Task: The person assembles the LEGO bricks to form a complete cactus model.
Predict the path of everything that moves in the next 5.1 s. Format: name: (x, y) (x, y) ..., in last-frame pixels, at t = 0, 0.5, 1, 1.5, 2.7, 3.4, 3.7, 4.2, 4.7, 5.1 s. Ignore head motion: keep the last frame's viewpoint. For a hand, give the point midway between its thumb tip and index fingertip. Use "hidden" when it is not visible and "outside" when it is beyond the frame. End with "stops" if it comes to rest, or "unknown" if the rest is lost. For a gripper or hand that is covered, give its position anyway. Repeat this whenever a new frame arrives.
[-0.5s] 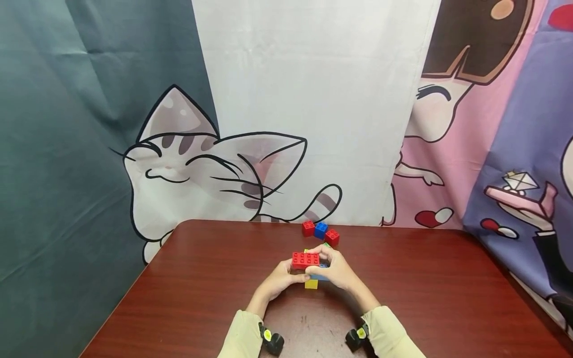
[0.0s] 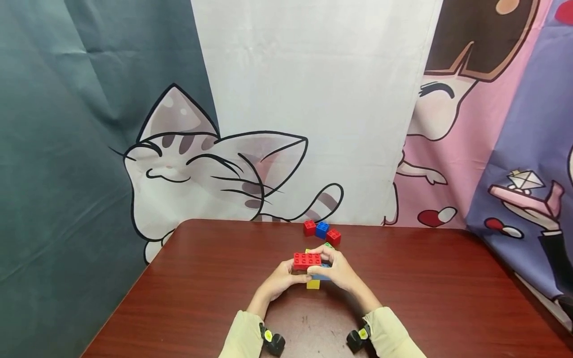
left hand: (312, 271) (311, 270) (312, 271) (311, 273) (296, 233) (305, 223) (306, 225) (306, 226) (300, 226) (299, 228)

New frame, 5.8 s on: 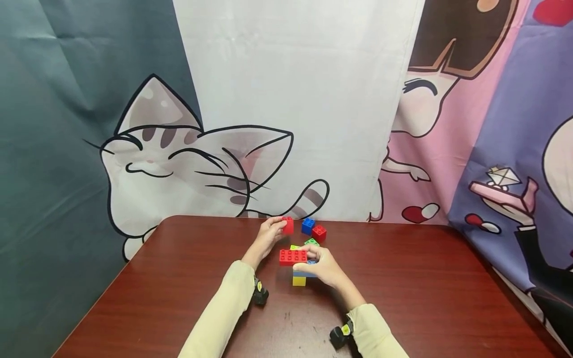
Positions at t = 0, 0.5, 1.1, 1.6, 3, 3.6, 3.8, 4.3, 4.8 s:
small red square brick: (287, 226) (280, 225) (279, 230) (280, 238) (282, 245) stops
left hand: (285, 221) (279, 222) (277, 228) (279, 236) (283, 248) stops

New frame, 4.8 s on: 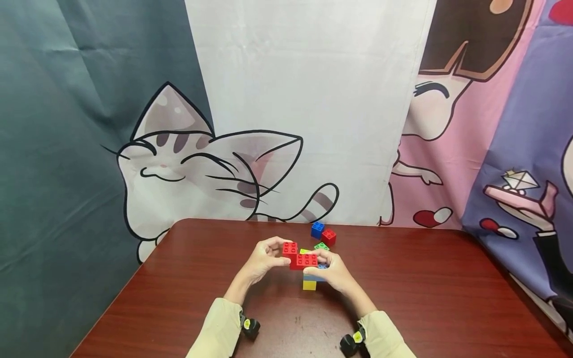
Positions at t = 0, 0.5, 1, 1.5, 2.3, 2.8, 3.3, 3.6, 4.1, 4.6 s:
multicolored LEGO cactus assembly: (309, 271) (309, 272) (309, 272) (309, 272) (309, 272) (306, 273) (300, 272) (299, 271) stops
small red square brick: (290, 251) (291, 251) (290, 250) (290, 251) (290, 250) (286, 250) (281, 249) (278, 248) stops
right hand: (304, 264) (304, 264) (304, 264) (304, 264) (326, 248) (318, 258) (314, 257) (311, 253) (307, 253) (304, 254)

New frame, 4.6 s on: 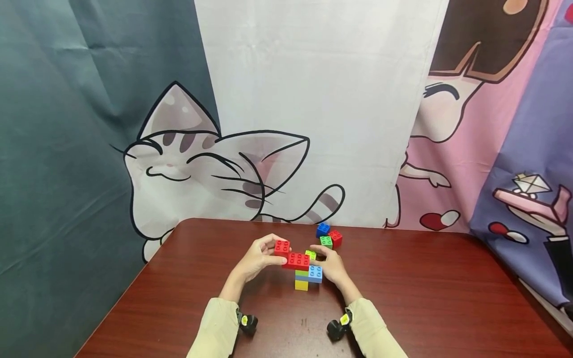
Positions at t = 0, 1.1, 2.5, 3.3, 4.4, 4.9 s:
flat lime green brick: (311, 255) (319, 252) (325, 265) (322, 268) stops

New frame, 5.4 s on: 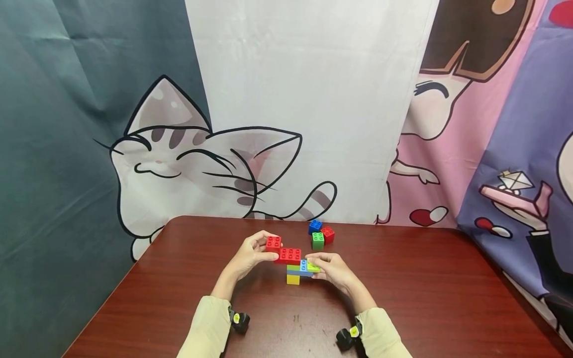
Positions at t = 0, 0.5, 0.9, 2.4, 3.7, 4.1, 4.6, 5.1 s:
right hand: (307, 259) (307, 260) (307, 259) (322, 240) stops

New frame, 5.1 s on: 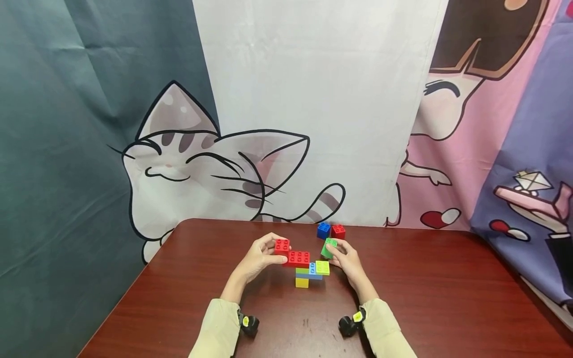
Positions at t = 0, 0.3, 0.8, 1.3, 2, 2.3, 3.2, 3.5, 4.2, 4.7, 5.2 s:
right hand: (329, 243) (331, 247) (336, 244) (331, 249) (330, 254) stops

